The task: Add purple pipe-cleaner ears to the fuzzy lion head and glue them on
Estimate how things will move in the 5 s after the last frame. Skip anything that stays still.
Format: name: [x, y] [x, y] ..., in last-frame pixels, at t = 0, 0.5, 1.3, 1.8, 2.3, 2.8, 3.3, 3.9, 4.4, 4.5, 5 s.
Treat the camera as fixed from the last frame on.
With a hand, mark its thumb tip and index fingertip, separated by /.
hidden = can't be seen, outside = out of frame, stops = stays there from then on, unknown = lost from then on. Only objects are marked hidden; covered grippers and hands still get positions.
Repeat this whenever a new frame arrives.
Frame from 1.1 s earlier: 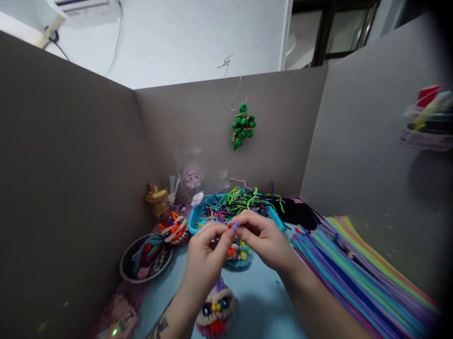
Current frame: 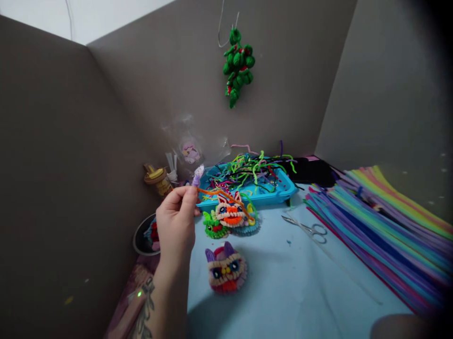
small purple pipe-cleaner ear with orange stem: [197, 180] [198, 182] [227, 198] [232, 202] [236, 201] [231, 197] [231, 197] [225, 196] [225, 200] [227, 200] [231, 201]
left hand: [194, 188]/[196, 194] [196, 189]/[198, 195] [222, 204]/[227, 214] [233, 207]/[231, 216] [233, 207]/[233, 215] [225, 207]/[232, 199] [224, 208]/[231, 199] [216, 201]/[222, 197] [227, 202]/[226, 200] [229, 204]/[228, 202] [226, 206]/[228, 204]

